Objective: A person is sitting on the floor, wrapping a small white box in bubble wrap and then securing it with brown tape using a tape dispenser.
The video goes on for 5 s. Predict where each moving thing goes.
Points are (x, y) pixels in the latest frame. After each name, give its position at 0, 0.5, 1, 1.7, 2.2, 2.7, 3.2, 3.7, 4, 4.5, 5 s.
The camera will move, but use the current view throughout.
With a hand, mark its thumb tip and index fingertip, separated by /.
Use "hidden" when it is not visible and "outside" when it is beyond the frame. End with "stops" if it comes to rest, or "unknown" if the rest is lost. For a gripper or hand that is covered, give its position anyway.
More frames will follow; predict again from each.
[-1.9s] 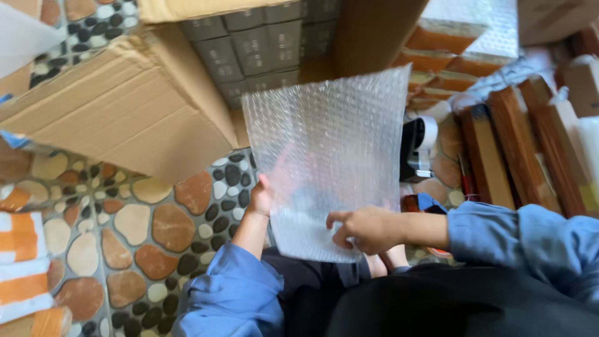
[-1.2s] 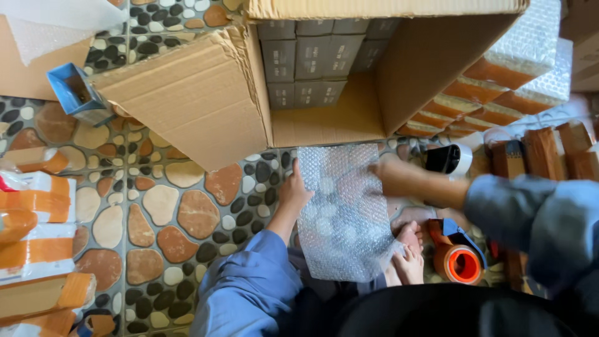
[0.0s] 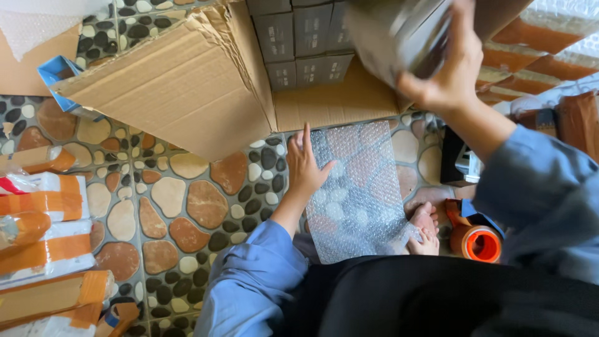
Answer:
clear bubble wrap sheet: (358, 192) (358, 192) (358, 192) (358, 192) (358, 192) (367, 201) (375, 189) (367, 190) (370, 185) (376, 187) (375, 193)
small white product box: (401, 39) (372, 164) (364, 166) (363, 166) (392, 195) (392, 195) (392, 195) (392, 195) (392, 195) (402, 195) (409, 203)
left hand: (336, 168)/(306, 131) (345, 174)/(328, 150) (347, 191)/(325, 164) (348, 192)/(323, 166) (368, 252)/(350, 203) (383, 271)/(366, 261) (350, 173)/(350, 175) (352, 169)/(351, 170) (352, 171)/(349, 171) (351, 172)/(350, 168) (346, 175)/(348, 177)
right hand: (401, 76)/(435, 10) (384, 165)/(398, 140) (368, 180)/(375, 170) (369, 178)/(375, 171) (375, 285)/(364, 240) (391, 258)/(390, 251) (370, 169)/(374, 162) (360, 166)/(363, 159) (380, 153)/(394, 150) (351, 198)/(355, 179) (352, 209)/(353, 182)

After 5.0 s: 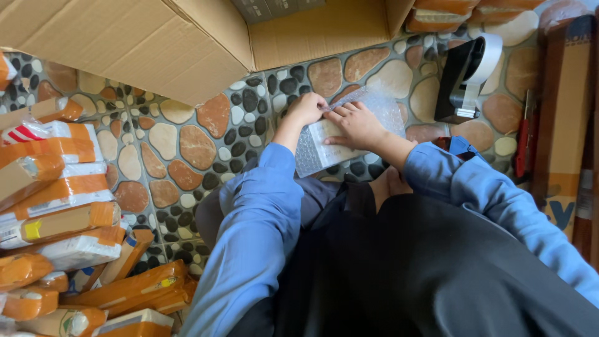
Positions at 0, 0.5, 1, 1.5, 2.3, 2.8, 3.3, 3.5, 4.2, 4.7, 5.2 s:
clear bubble wrap sheet: (349, 133) (350, 137) (357, 138) (366, 110) (362, 125) (357, 135) (353, 137) (362, 131) (363, 132) (363, 133) (361, 128)
small white product box: (341, 137) (347, 147) (358, 153) (367, 136) (365, 148) (363, 156) (355, 156) (363, 153) (360, 154) (358, 156) (353, 146)
left hand: (325, 115)/(328, 117) (333, 94)/(333, 92) (340, 123)/(338, 115) (339, 97)/(335, 103) (350, 139)/(353, 135) (292, 140)/(305, 141) (348, 145)/(355, 144) (349, 141)/(360, 140) (348, 144)/(361, 139) (351, 145)/(360, 142) (353, 146)/(350, 144)
right hand: (325, 149)/(328, 121) (328, 153)/(329, 125) (333, 161)/(333, 135) (342, 141)/(336, 115) (357, 131)/(360, 123) (360, 129)/(366, 139) (377, 122)/(373, 116) (464, 115)/(456, 107) (465, 125)/(469, 129) (402, 127)/(406, 115) (359, 137)/(377, 135)

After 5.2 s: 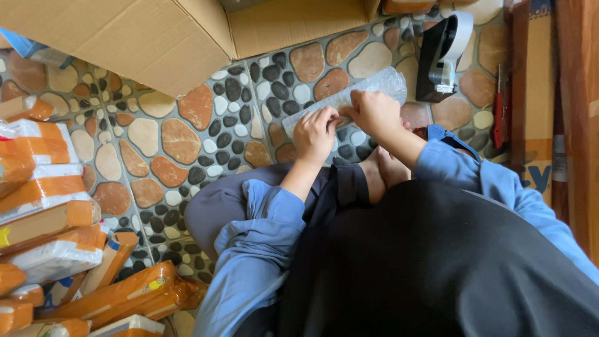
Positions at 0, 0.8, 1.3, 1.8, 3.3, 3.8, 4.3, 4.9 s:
clear bubble wrap sheet: (346, 103) (333, 92) (353, 105) (359, 107) (360, 111) (364, 99) (371, 103) (370, 104)
small white product box: (341, 102) (333, 93) (353, 108) (357, 109) (358, 114) hidden hidden hidden
left hand: (340, 125)/(337, 123) (312, 122)/(302, 106) (354, 126)/(343, 117) (356, 120)/(349, 106) (349, 117)/(348, 120) (367, 126)/(365, 108) (363, 126)/(367, 118) (366, 132)/(366, 120)
right hand: (344, 117)/(361, 114) (350, 117)/(364, 69) (364, 119)/(363, 104) (365, 110)/(369, 83) (363, 113)/(365, 102) (365, 112)/(374, 114) (462, 84)/(461, 79) (439, 103)/(440, 108)

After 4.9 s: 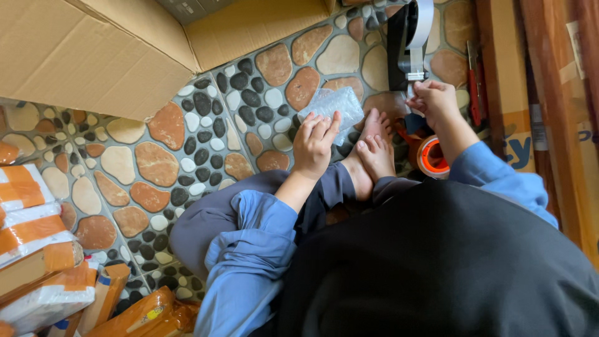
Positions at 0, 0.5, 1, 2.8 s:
left hand: (342, 132)/(340, 120) (335, 128)/(336, 132) (337, 136)/(328, 129) outside
right hand: (413, 89)/(415, 95) (333, 120)/(341, 130) (337, 127)/(359, 127) (349, 170)/(356, 167)

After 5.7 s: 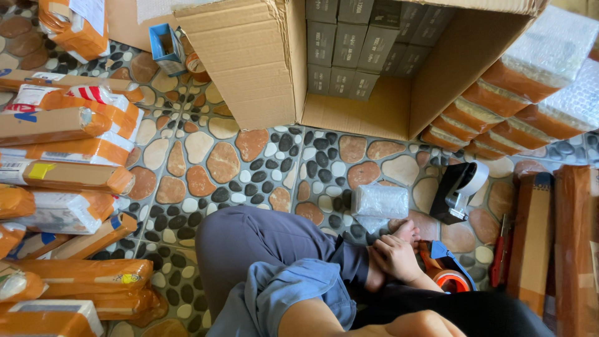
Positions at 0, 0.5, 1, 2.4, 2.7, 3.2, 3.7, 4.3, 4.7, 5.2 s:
clear bubble wrap sheet: (380, 203) (380, 203) (380, 203) (380, 188) (379, 201) (372, 175) (368, 178) (371, 191) (371, 199) (375, 192)
small white product box: hidden hidden hidden (382, 187) (380, 202) (375, 175) hidden hidden hidden hidden
right hand: (371, 253)/(381, 258) (372, 253)/(381, 258) (374, 257)/(381, 259) (395, 212)/(410, 178) (400, 194)/(405, 177) (383, 202)/(392, 180) (374, 195)/(374, 184) (372, 196)/(376, 186) (381, 200)/(380, 197) (376, 203)/(382, 209)

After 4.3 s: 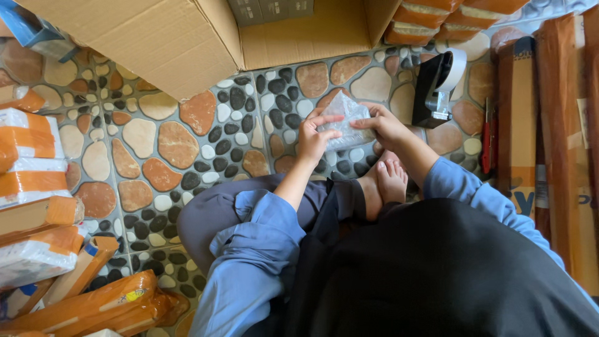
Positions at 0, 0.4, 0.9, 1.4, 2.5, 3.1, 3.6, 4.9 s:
left hand: (344, 138)/(343, 122) (348, 133)/(354, 136) (349, 142)/(353, 122) (352, 143)/(352, 133) (352, 143)/(354, 152) (360, 155)/(347, 153) (361, 157)/(352, 151) (355, 149)/(352, 138)
right hand: (348, 127)/(349, 114) (359, 128)/(356, 125) (354, 134)/(362, 138) (455, 110)/(454, 110) (346, 135)/(356, 144) (355, 144)/(377, 146) (354, 151)/(378, 152) (363, 155)/(373, 152)

